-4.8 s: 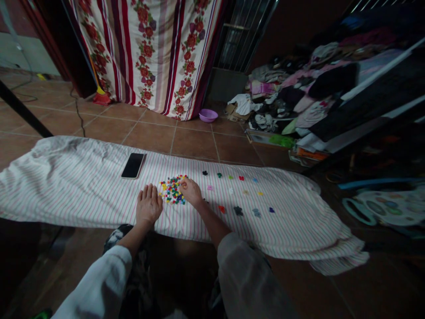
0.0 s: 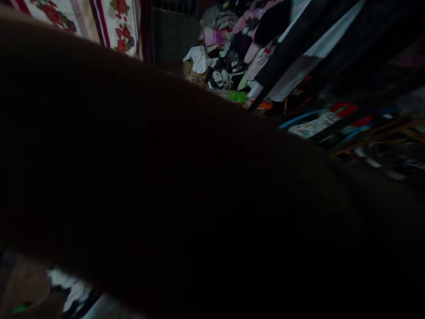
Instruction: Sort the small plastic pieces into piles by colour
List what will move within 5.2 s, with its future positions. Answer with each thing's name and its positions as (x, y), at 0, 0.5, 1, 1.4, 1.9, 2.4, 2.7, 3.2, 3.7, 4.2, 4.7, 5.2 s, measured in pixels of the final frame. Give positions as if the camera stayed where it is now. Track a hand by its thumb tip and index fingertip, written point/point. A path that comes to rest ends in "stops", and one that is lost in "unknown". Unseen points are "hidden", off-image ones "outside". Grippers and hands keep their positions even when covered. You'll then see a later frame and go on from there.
small yellow plastic piece: hidden hidden hidden hidden hidden hidden hidden hidden (123, 152) (169, 143) (209, 143) (208, 142)

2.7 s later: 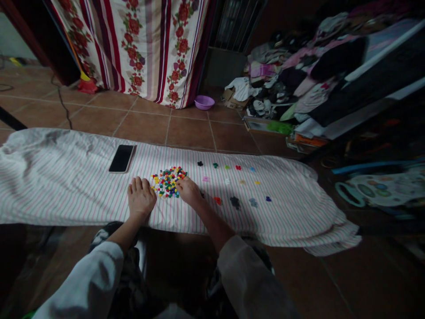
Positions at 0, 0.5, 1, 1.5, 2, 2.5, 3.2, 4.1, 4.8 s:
small yellow plastic piece: hidden hidden (173, 180) (218, 179) (259, 186) (258, 184) (258, 182) hidden hidden
right hand: (178, 185)/(176, 187) (178, 185)/(175, 186) (175, 185)/(173, 183) (221, 182)/(216, 179) (263, 189)/(257, 184) (263, 187)/(259, 181) (262, 184)/(257, 179) (186, 185)/(182, 185) (185, 184)/(182, 181)

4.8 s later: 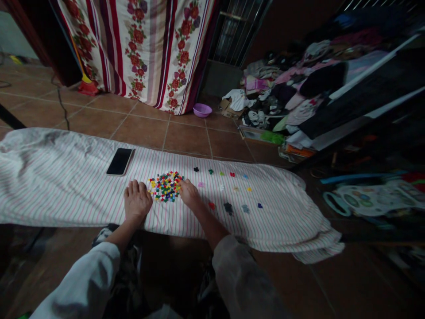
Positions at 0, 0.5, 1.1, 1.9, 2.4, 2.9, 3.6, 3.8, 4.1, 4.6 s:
small yellow plastic piece: hidden (181, 182) (231, 185) (252, 192) (252, 191) hidden hidden hidden hidden hidden
left hand: (147, 191)/(144, 185) (148, 192)/(144, 186) (149, 192)/(145, 188) (149, 192)/(146, 188) (149, 192)/(146, 188) (149, 192)/(146, 189) (152, 208)/(146, 195) (154, 213)/(148, 199) (156, 214)/(148, 200) (150, 202)/(149, 194)
right hand: (182, 189)/(178, 186) (183, 186)/(179, 185) (234, 189)/(230, 185) (254, 196)/(251, 193) (255, 193)/(251, 190) (234, 196)/(228, 193) (194, 232)/(187, 230) (189, 232)/(183, 226) (191, 230)/(184, 224) (183, 207)/(178, 199)

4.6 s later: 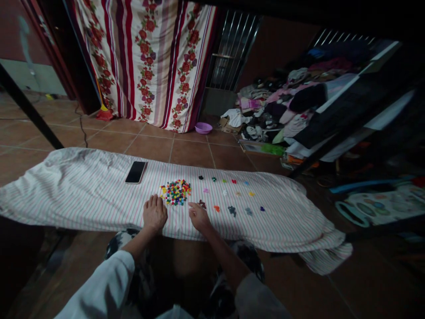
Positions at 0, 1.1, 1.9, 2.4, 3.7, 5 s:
small red plastic piece: hidden hidden hidden hidden (211, 191) (238, 184)
right hand: (192, 210)/(187, 204) (188, 186)/(184, 185) (184, 191)/(179, 191) (180, 187)/(175, 188) (211, 195)/(209, 191) (240, 186)/(236, 183)

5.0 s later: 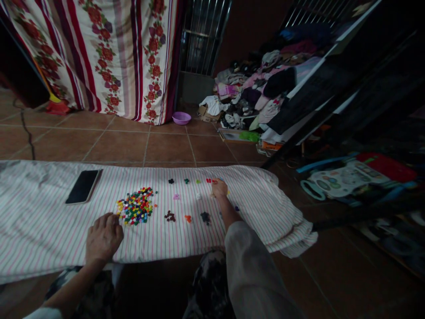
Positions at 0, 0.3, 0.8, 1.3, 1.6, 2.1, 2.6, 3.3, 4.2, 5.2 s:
small orange plastic piece: hidden hidden hidden hidden hidden (155, 201) (183, 197) (186, 215) (186, 214) hidden
right hand: (214, 183)/(210, 180) (213, 183)/(209, 181) (214, 183)/(209, 180) (185, 190)/(179, 185) (159, 206)/(153, 205) (157, 205)/(153, 204) (186, 201)/(181, 198) (190, 216)/(184, 215) (187, 219)/(183, 214) (173, 226)/(171, 213)

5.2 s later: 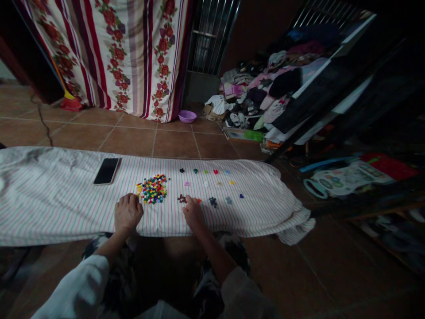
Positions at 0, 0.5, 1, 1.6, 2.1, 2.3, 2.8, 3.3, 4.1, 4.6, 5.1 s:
small orange plastic piece: hidden hidden hidden hidden hidden hidden hidden hidden (193, 187) (196, 197) (197, 198)
right hand: (186, 207)/(183, 197) (183, 202)/(182, 192) (178, 199)/(176, 194) (166, 190)/(161, 190) (164, 188)/(162, 186) (163, 187)/(162, 187) (163, 187)/(162, 189) (162, 187)/(160, 187) (196, 191)/(191, 187) (200, 198)/(195, 197) (197, 202)/(194, 197)

